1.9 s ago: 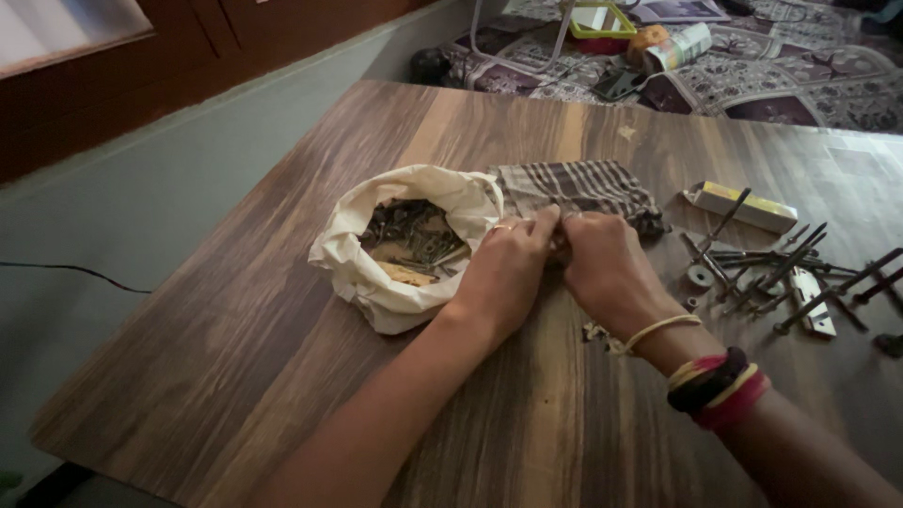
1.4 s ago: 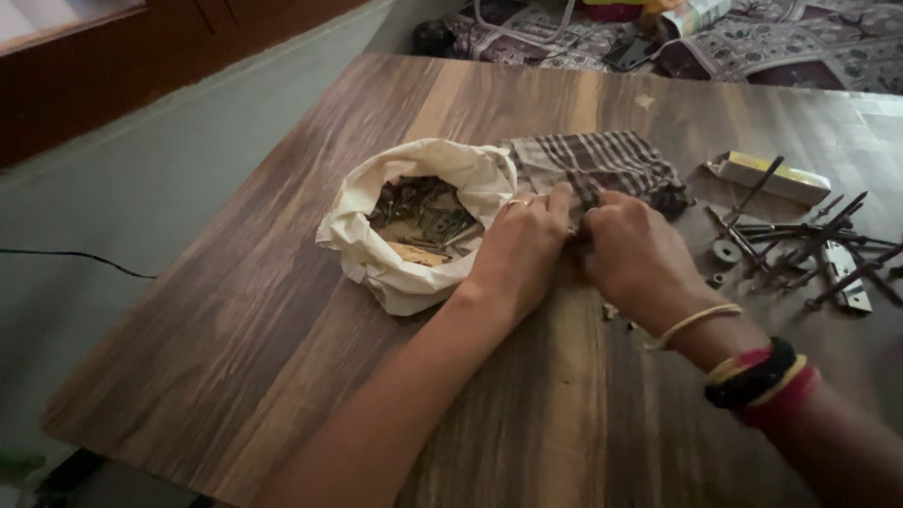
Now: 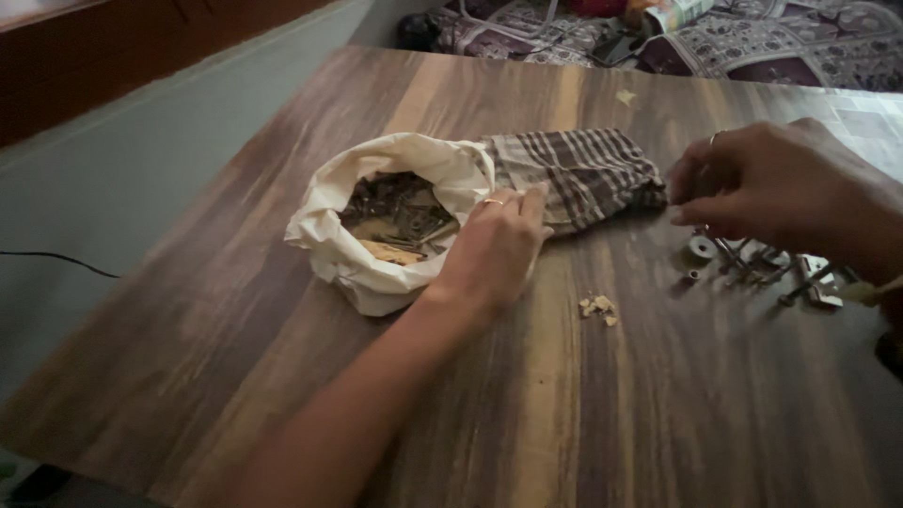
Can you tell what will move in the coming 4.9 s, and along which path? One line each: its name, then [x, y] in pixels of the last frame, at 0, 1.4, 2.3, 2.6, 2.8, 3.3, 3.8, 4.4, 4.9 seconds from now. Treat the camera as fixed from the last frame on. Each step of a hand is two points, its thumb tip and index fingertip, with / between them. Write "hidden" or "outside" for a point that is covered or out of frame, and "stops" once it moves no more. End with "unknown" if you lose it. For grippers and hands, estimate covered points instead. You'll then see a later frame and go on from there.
small metal screw: hidden hidden [731, 274] [729, 274] [728, 275] hidden hidden [712, 275] [712, 275]
left hand: [545, 233]/[537, 188] [615, 264]/[601, 246] [587, 249]/[570, 236] [585, 250]/[565, 239] [586, 249]/[569, 238] [583, 250]/[569, 234] [584, 250]/[570, 237] [582, 248]/[568, 238] [582, 247]/[561, 241]
right hand: [673, 216]/[679, 206] [688, 243]/[696, 239] [717, 262]/[715, 258] [720, 260]/[725, 258] [726, 271]/[726, 267] [719, 267]/[722, 262] [692, 270]/[703, 261] [712, 262]/[724, 255] [687, 244]/[700, 240]

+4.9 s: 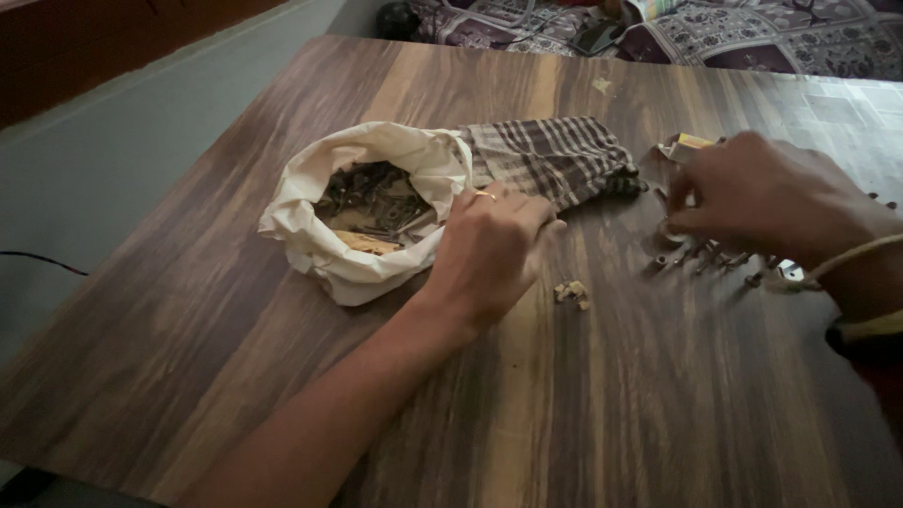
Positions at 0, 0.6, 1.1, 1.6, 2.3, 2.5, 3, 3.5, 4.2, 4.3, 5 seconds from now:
long thin silver screw: hidden hidden hidden [539, 191] hidden hidden hidden hidden [561, 135] [573, 151] [681, 228]
left hand: [559, 233]/[539, 228] [378, 180]/[379, 174] [440, 158]/[452, 143] [537, 201]/[535, 187] [507, 222]/[521, 205] [512, 233]/[524, 206] [518, 222]/[529, 201] [506, 232]/[523, 205] [523, 233]/[520, 198] stops
right hand: [663, 229]/[675, 224] [533, 223]/[529, 215] [526, 225]/[534, 191] [550, 203]/[555, 197] [540, 206]/[535, 189] [534, 203]/[534, 185] [543, 200]/[550, 193] [542, 198]/[546, 192] [597, 145]/[597, 138] [617, 146]/[615, 141] [714, 268]/[719, 261]

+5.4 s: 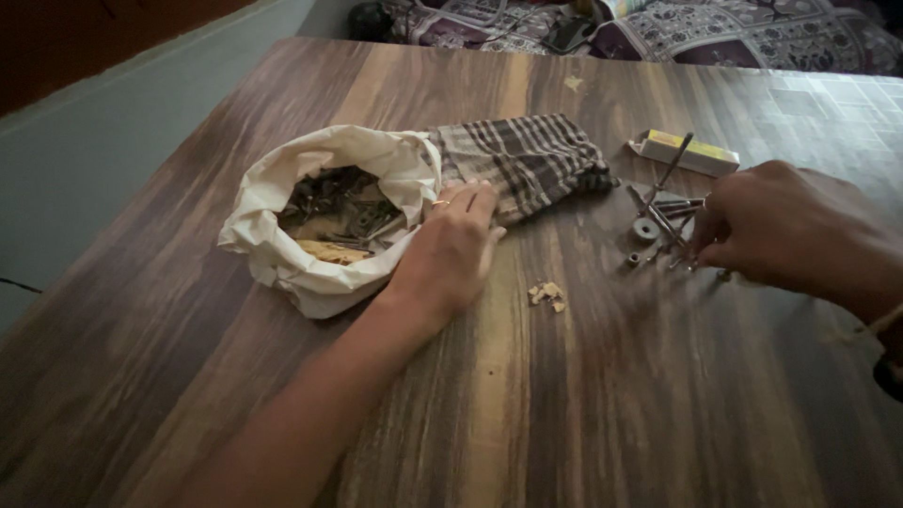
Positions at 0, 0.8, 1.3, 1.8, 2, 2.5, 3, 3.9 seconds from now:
left hand: [498, 233]/[495, 198] [498, 233]/[491, 191] [372, 190]/[370, 161] [351, 193]/[350, 183] [359, 204]/[360, 190] [383, 164]/[394, 153] [522, 227]/[523, 196] [495, 230]/[504, 213]
right hand: [706, 254]/[708, 256] [687, 225]/[706, 231] [556, 244]/[559, 238] [558, 248]/[563, 244] [556, 250]/[563, 246] [556, 251]/[559, 234] [557, 242]/[565, 208] [559, 241]/[538, 217]

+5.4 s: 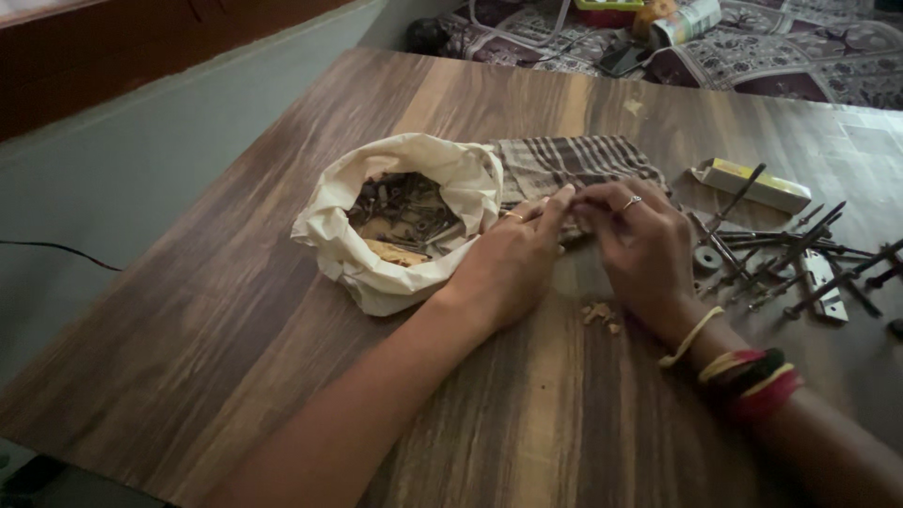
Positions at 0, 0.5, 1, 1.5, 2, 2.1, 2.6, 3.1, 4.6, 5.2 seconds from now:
short dark screw: hidden hidden hidden hidden hidden hidden hidden [587, 208] [696, 220] [689, 227]
left hand: [537, 248]/[554, 182] [537, 236]/[549, 191] [548, 231]/[565, 191] [542, 228]/[567, 182] [552, 222]/[577, 193] [557, 221]/[574, 201] [529, 213]/[546, 199] [554, 225]/[573, 205] [552, 236]/[551, 221] [555, 244]/[558, 218]
right hand: [584, 208]/[583, 197] [595, 205]/[610, 170] [592, 228]/[580, 206] [586, 216]/[594, 201] [593, 218]/[588, 203] [591, 224]/[589, 209] [607, 212]/[607, 203] [598, 215]/[602, 206] [710, 210]/[705, 205] [696, 211]/[702, 212]

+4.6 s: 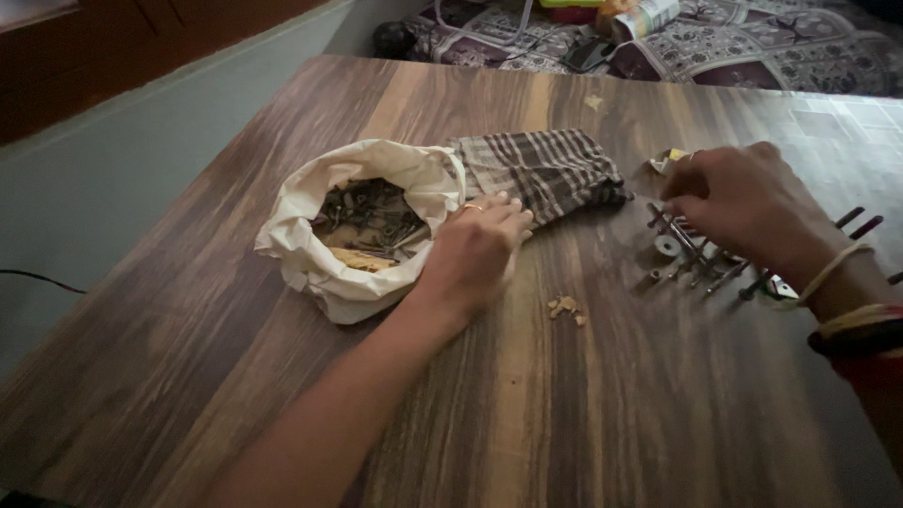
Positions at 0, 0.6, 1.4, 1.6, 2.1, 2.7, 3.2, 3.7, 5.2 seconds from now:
left hand: [523, 237]/[521, 222] [525, 245]/[527, 219] [509, 227]/[524, 204] [424, 198]/[420, 185] [379, 208]/[383, 203] [538, 209]/[536, 200] [511, 211]/[520, 190] [504, 235]/[519, 217] [507, 233]/[522, 188]
right hand: [674, 205]/[670, 200] [662, 206]/[667, 207] [556, 216]/[569, 218] [511, 260]/[521, 249] [534, 238]/[540, 234] [533, 245]/[547, 208] [563, 218]/[562, 209] [559, 229]/[543, 216] [548, 242]/[539, 222]

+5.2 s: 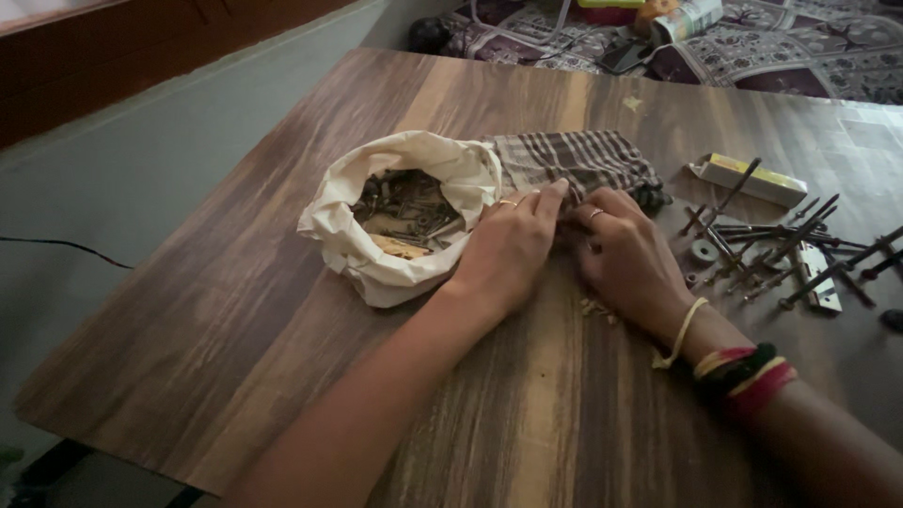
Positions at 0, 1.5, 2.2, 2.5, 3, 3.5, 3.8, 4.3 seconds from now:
left hand: [538, 225]/[555, 180] [537, 235]/[545, 173] [550, 233]/[550, 174] [547, 233]/[550, 173] [546, 234]/[550, 174] [562, 220]/[571, 184] [443, 173]/[445, 156] [397, 190]/[403, 187]
right hand: [580, 234]/[572, 214] [668, 205]/[652, 202] [694, 240]/[701, 231] [696, 247]/[704, 243] [688, 247]/[703, 239] [647, 198]/[674, 207] [583, 205]/[601, 209] [577, 217]/[588, 219]

